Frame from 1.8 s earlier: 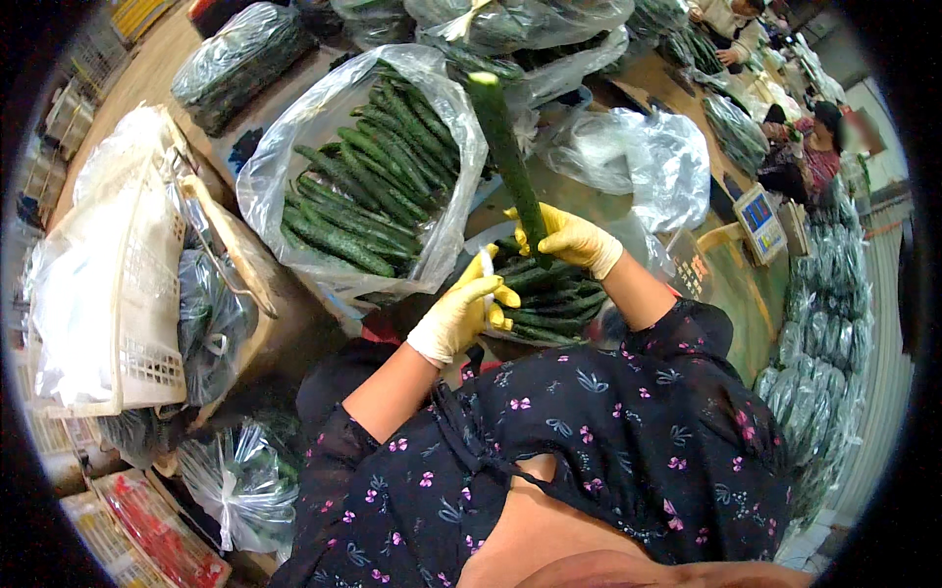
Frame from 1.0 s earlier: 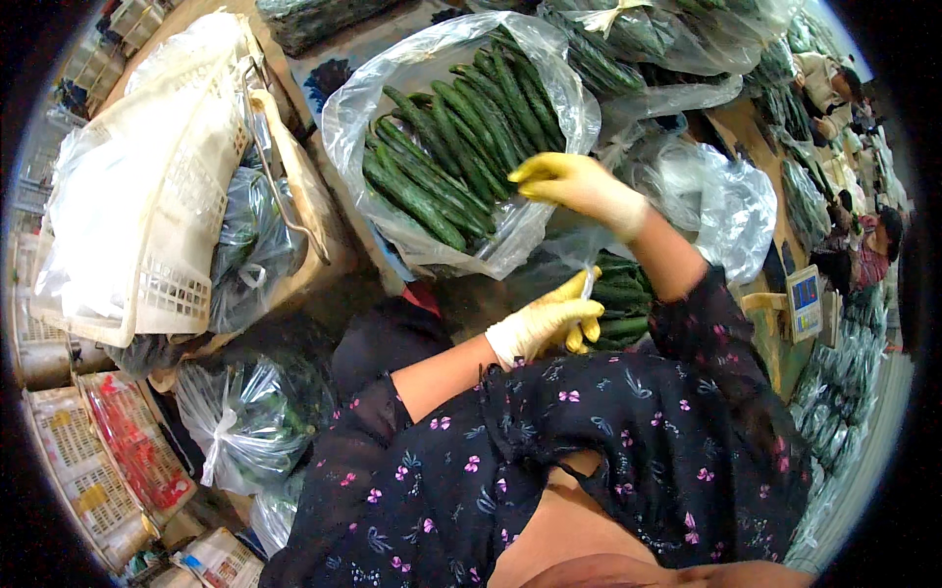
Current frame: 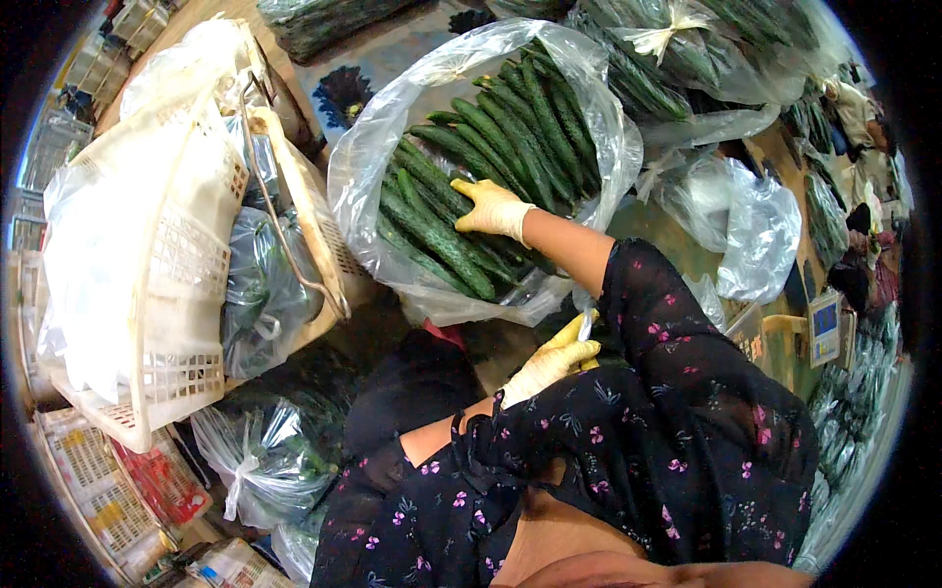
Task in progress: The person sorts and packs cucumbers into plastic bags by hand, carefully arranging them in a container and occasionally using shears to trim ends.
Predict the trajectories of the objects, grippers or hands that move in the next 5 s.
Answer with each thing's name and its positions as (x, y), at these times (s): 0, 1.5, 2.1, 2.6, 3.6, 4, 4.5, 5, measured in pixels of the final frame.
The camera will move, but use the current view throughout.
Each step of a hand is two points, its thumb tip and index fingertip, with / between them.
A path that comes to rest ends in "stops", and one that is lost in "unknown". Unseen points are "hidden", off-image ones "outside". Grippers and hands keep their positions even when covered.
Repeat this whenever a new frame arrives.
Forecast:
small clear plastic bag of cucumbers: (596, 326) (640, 422) (630, 429) (651, 400) stops
bunch of green cucumbers: hidden hidden hidden hidden hidden (467, 190) (425, 250) (426, 242)
left hand: (596, 345)/(595, 312) (606, 350)/(611, 323) (614, 358)/(621, 335) (460, 232)/(393, 207) (552, 294)/(553, 240) (475, 240)/(449, 228) (457, 245)/(431, 227) (464, 244)/(440, 225)
right hand: (460, 225)/(455, 186) (579, 213)/(572, 233) (493, 218)/(503, 199) (498, 267)/(505, 229) (484, 239)/(497, 229) (497, 246)/(501, 227) (515, 195)/(497, 155) (524, 183)/(502, 139)

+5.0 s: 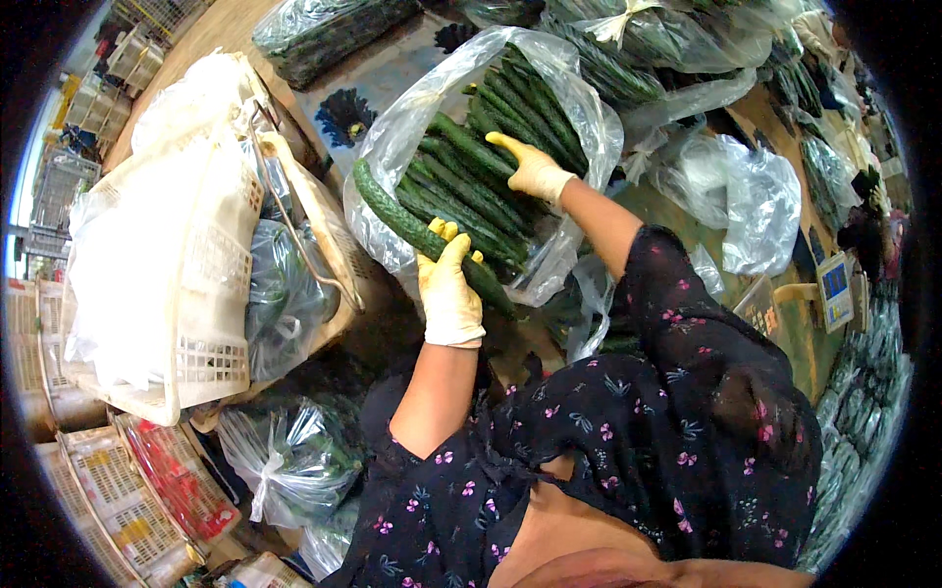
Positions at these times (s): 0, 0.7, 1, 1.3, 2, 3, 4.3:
bunch of green cucumbers: (427, 238) (428, 245) (440, 248) (444, 254) (448, 258) (448, 252) (467, 245)
left hand: (461, 236)/(438, 222) (455, 238)/(434, 224) (458, 240)/(442, 226) (454, 246)/(459, 232) (458, 243)/(466, 234) (459, 242)/(466, 234) (473, 243)/(482, 237)
right hand: (515, 179)/(489, 141) (502, 199)/(492, 191) (516, 239)/(496, 242) (506, 232)/(493, 238) (499, 217)/(515, 218) (485, 236)/(489, 256) (475, 206)/(506, 177)

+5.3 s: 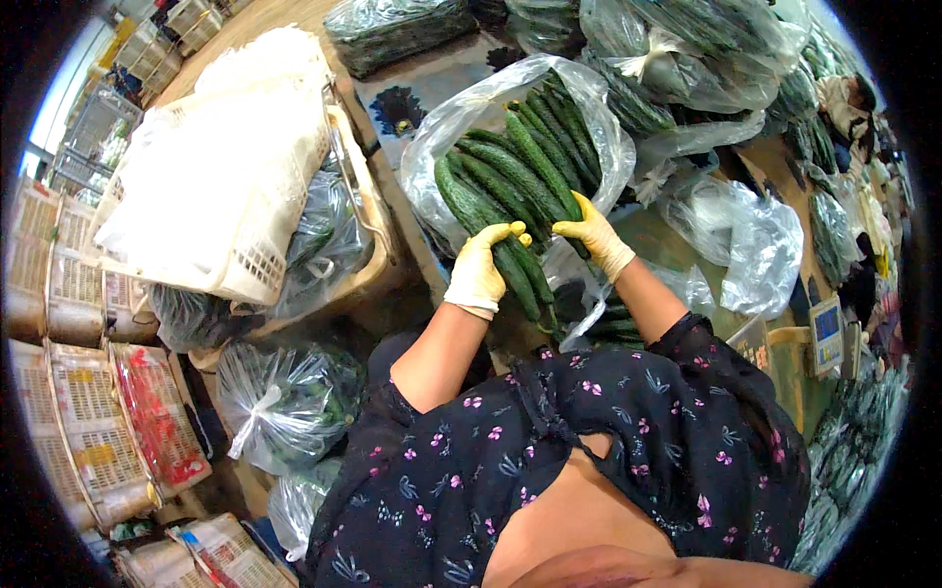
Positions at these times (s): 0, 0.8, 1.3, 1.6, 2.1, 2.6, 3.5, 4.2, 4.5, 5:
bunch of green cucumbers: (497, 235) (491, 243) (495, 242) (480, 236) (490, 242) (496, 242) (546, 210) (598, 218) (629, 201) (698, 289)
left hand: (502, 225)/(516, 222) (498, 234)/(507, 230) (498, 228)/(505, 225) (487, 217)/(494, 217) (487, 219)/(498, 227) (495, 219)/(506, 227) (539, 225)/(569, 187) (585, 237)/(615, 207) (635, 257)/(640, 223) (704, 298)/(690, 267)
right hand: (553, 228)/(564, 191) (503, 208)/(504, 187) (566, 213)/(549, 224) (533, 262)/(518, 242) (523, 201)/(540, 209) (533, 179)/(538, 189) (602, 317)/(615, 254) (592, 315)/(637, 243) (601, 297)/(674, 227) (687, 296)/(670, 261)

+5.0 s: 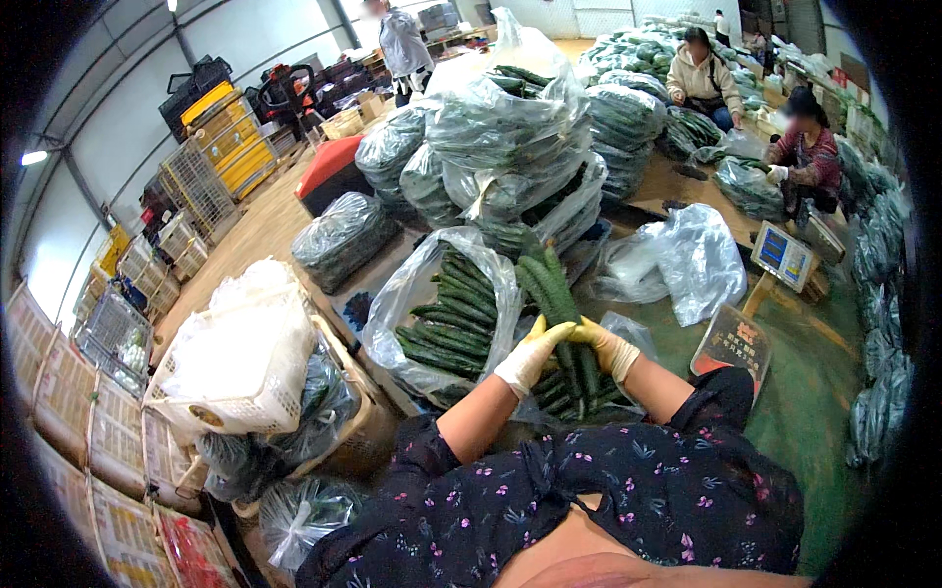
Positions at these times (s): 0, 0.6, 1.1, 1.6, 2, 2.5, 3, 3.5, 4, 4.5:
small clear plastic bag of cucumbers: (574, 385) (574, 385) (577, 377) (583, 377) (590, 386) (587, 383) (590, 370) (572, 371) (583, 366) (590, 369)
bunch of green cucumbers: (559, 320) (628, 355) (621, 396) (594, 380) (592, 390) (592, 390) hidden hidden hidden hidden
left hand: (574, 323)/(568, 314) (492, 379)/(451, 364) (512, 370)/(523, 368) (557, 377)/(563, 367) (517, 373)/(527, 367) (521, 362)/(530, 358) (505, 366)/(521, 357) (506, 363)/(522, 356) (508, 362)/(526, 355) (519, 363)/(534, 359)
right hand: (567, 332)/(553, 320) (653, 330)/(615, 354) (628, 376)/(609, 403) (616, 350)/(594, 362) (636, 350)/(644, 347) (628, 342)/(632, 364) (550, 401)/(542, 385) (594, 373)/(586, 370) (581, 417)/(574, 404) (595, 379)/(600, 362)

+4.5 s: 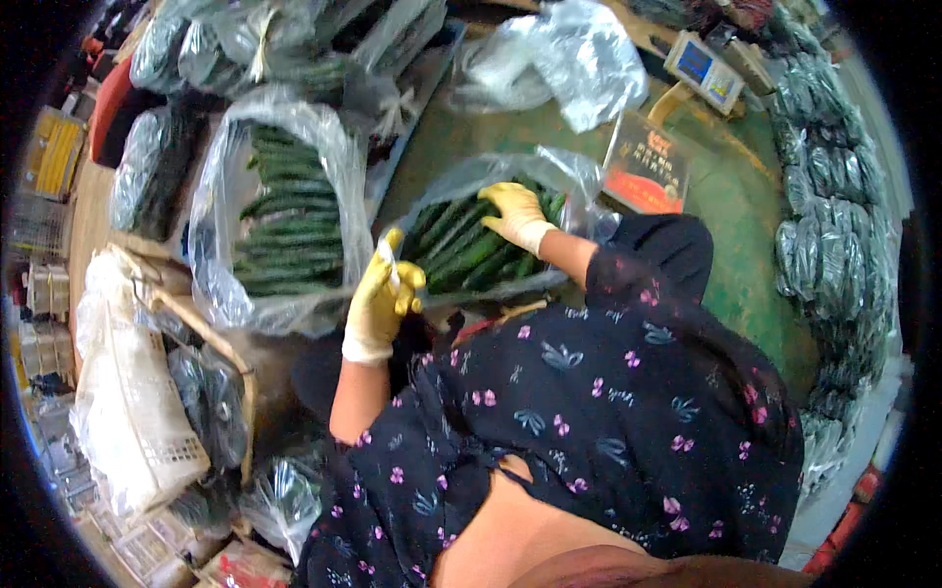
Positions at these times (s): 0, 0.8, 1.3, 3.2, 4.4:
small clear plastic bag of cucumbers: (483, 235) (485, 240) (477, 240) (508, 231) (701, 160)
left hand: (379, 262)/(399, 236) (373, 264)/(389, 232) (423, 258)/(430, 232) (397, 221)/(419, 230) (675, 67)/(676, 76)
right hand: (485, 220)/(485, 195) (488, 202)/(499, 182) (505, 223)/(520, 209) (587, 175)/(565, 153) (785, 181)/(785, 169)

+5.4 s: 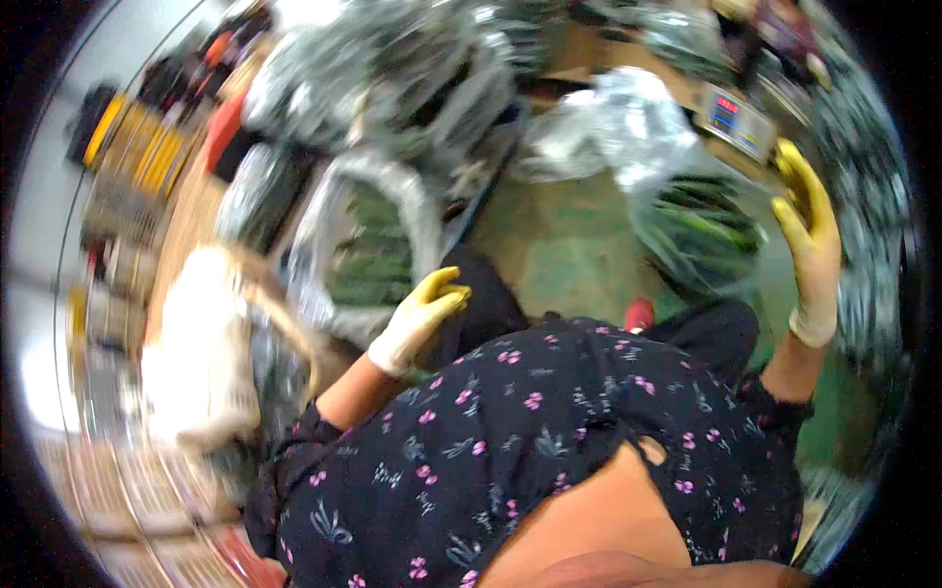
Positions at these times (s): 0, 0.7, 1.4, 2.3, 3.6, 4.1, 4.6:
curved green cucumber: hidden hidden hidden hidden (415, 285) (416, 275) (403, 268)
left hand: (457, 296)/(458, 273) (323, 238)/(328, 233) (407, 215)/(378, 240) (391, 244)/(382, 231) (390, 280)/(395, 277) (357, 254)/(350, 245) (347, 255)/(344, 255)
right hand: (779, 201)/(788, 153) (497, 220)/(488, 189) (560, 245)/(555, 219) (552, 254)/(541, 236) stops

